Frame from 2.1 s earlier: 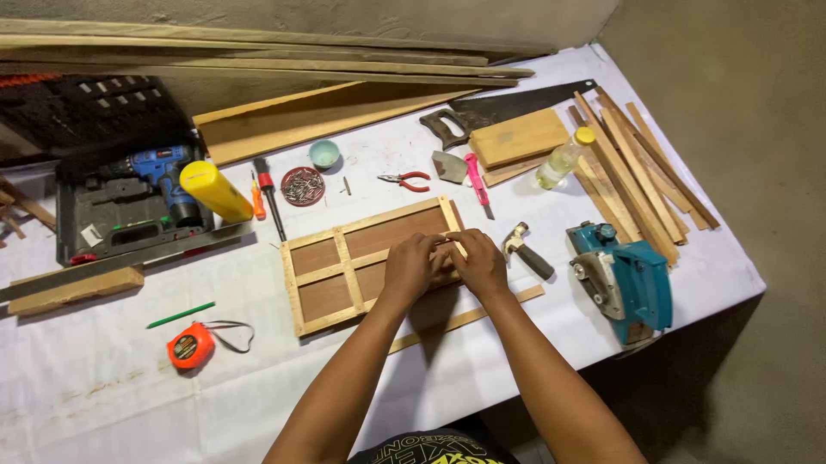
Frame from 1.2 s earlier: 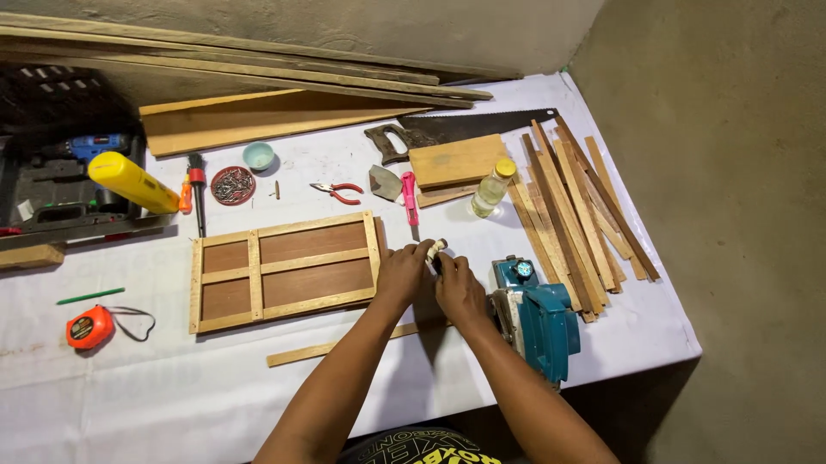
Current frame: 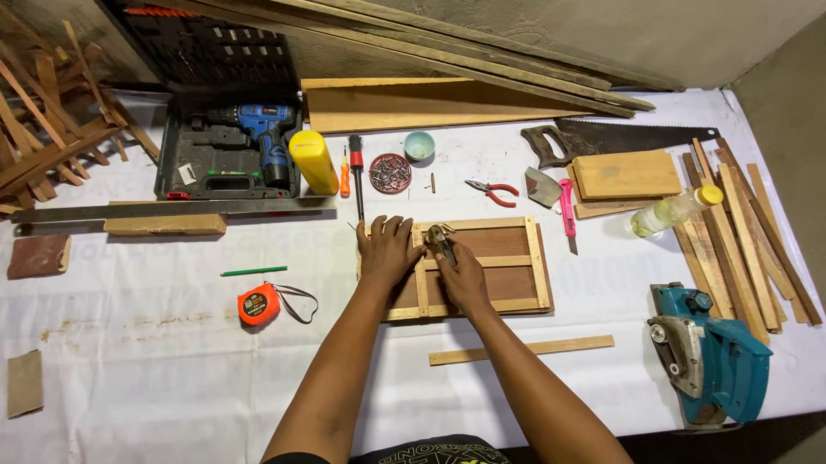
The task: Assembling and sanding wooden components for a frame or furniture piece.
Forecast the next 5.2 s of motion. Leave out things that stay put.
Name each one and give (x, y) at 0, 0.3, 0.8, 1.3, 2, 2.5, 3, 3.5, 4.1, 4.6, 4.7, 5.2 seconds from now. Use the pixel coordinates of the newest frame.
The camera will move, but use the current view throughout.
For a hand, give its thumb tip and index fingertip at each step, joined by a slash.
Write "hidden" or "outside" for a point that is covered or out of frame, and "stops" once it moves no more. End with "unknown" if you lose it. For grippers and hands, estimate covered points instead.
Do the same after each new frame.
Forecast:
claw hammer with black grip: (443, 245) (441, 248) (440, 224) (435, 229) (448, 233) (496, 242) (595, 266) (599, 274) (618, 284) stops
left hand: (423, 250)/(408, 220) (423, 250)/(408, 220) (422, 250)/(409, 221) (424, 248)/(408, 222) (425, 251)/(408, 222) (475, 252)/(478, 229) (583, 278)/(588, 256) (591, 292)/(591, 273) (436, 322)/(432, 307) (423, 325)/(419, 313) stops
right hand: (439, 254)/(447, 240) (438, 256)/(446, 242) (432, 235)/(438, 223) (432, 239)/(439, 230) (447, 246)/(454, 228) (492, 261)/(507, 236) (595, 283)/(613, 266) (603, 286)/(617, 263) (453, 327)/(453, 313) (429, 324)/(433, 315) stops

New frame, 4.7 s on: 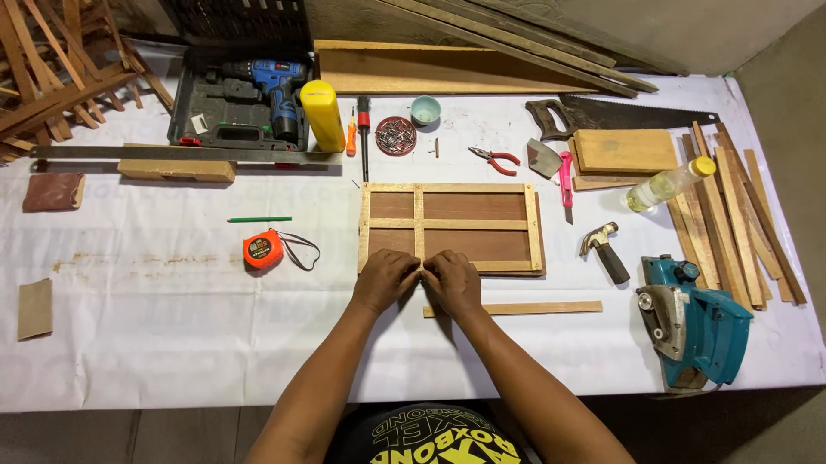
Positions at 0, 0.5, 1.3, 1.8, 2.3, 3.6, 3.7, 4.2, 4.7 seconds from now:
small nail: hidden hidden hidden hidden hidden (394, 132) (394, 131) (402, 144) (436, 236)
left hand: (418, 273)/(415, 262) (419, 273)/(416, 262) (418, 270)/(416, 251) (400, 209)/(394, 193) (391, 138)/(386, 128) (393, 137)/(393, 127) (393, 133)/(391, 129) (402, 149)/(400, 140) (388, 254)/(379, 232)
right hand: (422, 272)/(429, 265) (421, 272)/(429, 265) (422, 262)/(428, 254) (408, 206)/(412, 199) (398, 137)/(398, 132) (396, 130)/(399, 130) (396, 128)/(399, 129) (406, 141)/(411, 143) (431, 235)/(435, 235)

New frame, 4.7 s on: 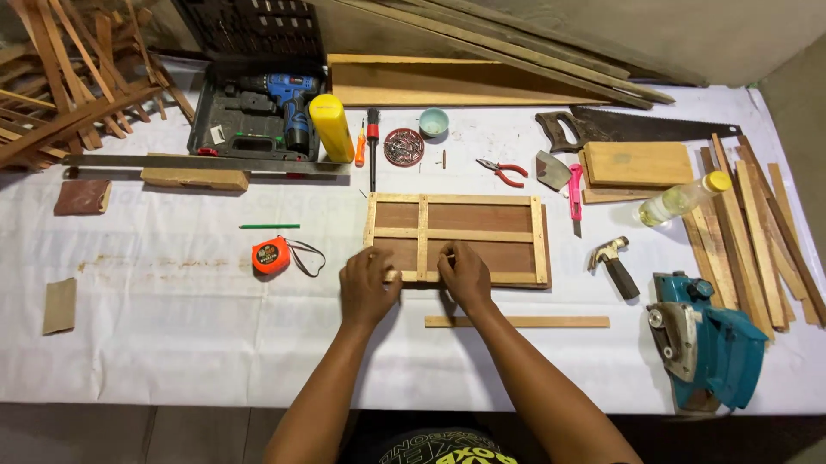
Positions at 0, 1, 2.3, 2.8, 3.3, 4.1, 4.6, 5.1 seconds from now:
small nail: (447, 256) (444, 275) (443, 274) (444, 274) (429, 276) (428, 276) (434, 266) (426, 264)
left hand: (398, 274)/(389, 252) (411, 282)/(395, 239) (422, 274)/(400, 235) (423, 273)/(398, 233) (422, 280)/(417, 268) (422, 279)/(416, 267) (424, 281)/(419, 256) (424, 276)/(420, 261)
right hand: (441, 255)/(446, 255) (443, 277)/(449, 275) (444, 276)/(449, 274) (443, 275)/(449, 273) (432, 280)/(438, 274) (431, 280)/(435, 274) (435, 265)/(438, 264) (428, 265)/(431, 264)

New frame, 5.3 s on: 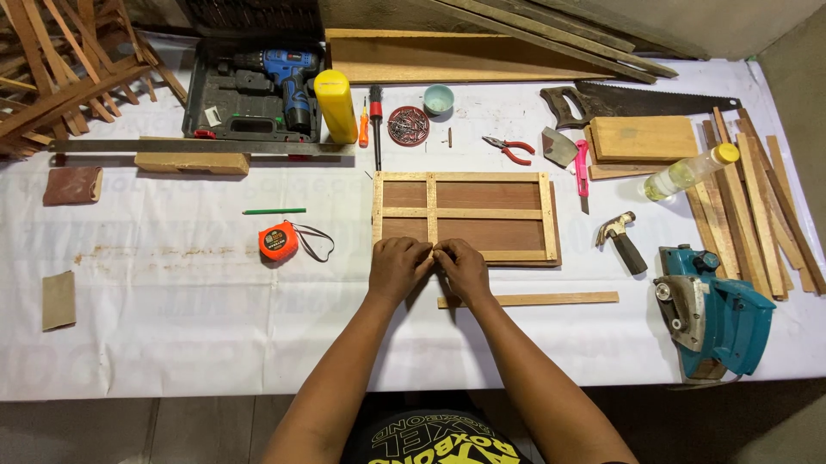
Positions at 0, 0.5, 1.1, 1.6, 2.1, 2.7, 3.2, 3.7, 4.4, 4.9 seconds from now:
claw hammer with black grip: (622, 242) (622, 242) (622, 242) (607, 237) (592, 223) (473, 239) (460, 246) (448, 265) (447, 271) (497, 266)
left hand: (432, 261)/(427, 246) (443, 267)/(433, 240) (581, 261)/(581, 241) (586, 247)/(590, 232) (587, 228)/(591, 215) (433, 248)/(436, 229) (430, 268)/(427, 259) (428, 269)/(422, 258) (427, 269)/(422, 257) (457, 267)/(448, 244)
right hand: (436, 251)/(438, 249) (455, 247)/(453, 244) (587, 255)/(590, 247) (600, 260)/(610, 235) (583, 238)/(597, 211) (466, 252)/(468, 236) (457, 256)/(463, 241) (448, 276)/(453, 265) (449, 289)/(452, 274) (490, 274)/(502, 253)

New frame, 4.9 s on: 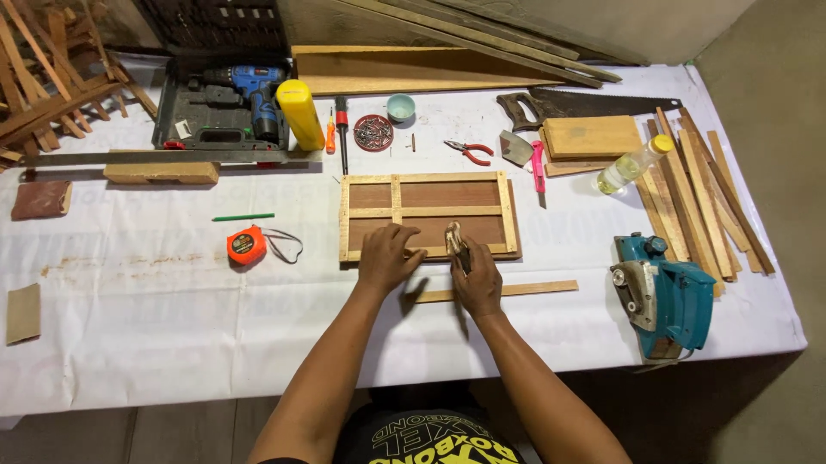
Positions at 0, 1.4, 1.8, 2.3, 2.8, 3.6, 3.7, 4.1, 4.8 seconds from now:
claw hammer with black grip: (458, 247) (571, 250) stops
left hand: (424, 254)/(415, 232) (464, 230)/(457, 209) (404, 235)/(386, 214) (405, 240)/(390, 217) (413, 240)/(398, 214) (546, 263)/(551, 245) (561, 261)/(563, 244) (607, 242)/(611, 226) (703, 232)/(694, 209)
right hand: (454, 257)/(464, 236) (508, 246)/(515, 222) (501, 240)/(511, 214) (501, 242)/(509, 221) (494, 240)/(501, 221) (553, 257)/(555, 242) (570, 258)/(571, 241) (622, 233)/(626, 215) (727, 230)/(731, 213)

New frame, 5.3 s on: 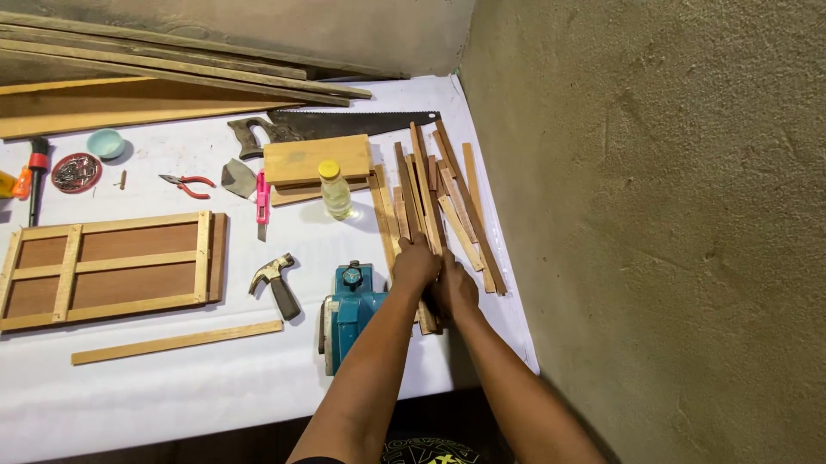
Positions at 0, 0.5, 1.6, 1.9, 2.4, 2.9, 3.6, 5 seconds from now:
left hand: (441, 254)/(417, 237) (444, 236)/(429, 238) (438, 226)/(430, 222) (437, 228)/(427, 218) (432, 232)/(424, 216) (410, 249)/(400, 236) (434, 277)/(411, 254) (438, 239)/(433, 232)
right hand: (428, 277)/(447, 248) (440, 256)/(447, 241) (447, 248)/(440, 251) (444, 254)/(439, 253) (442, 251)/(434, 253) (418, 278)/(430, 260) (441, 255)/(461, 251) (449, 236)/(437, 242)

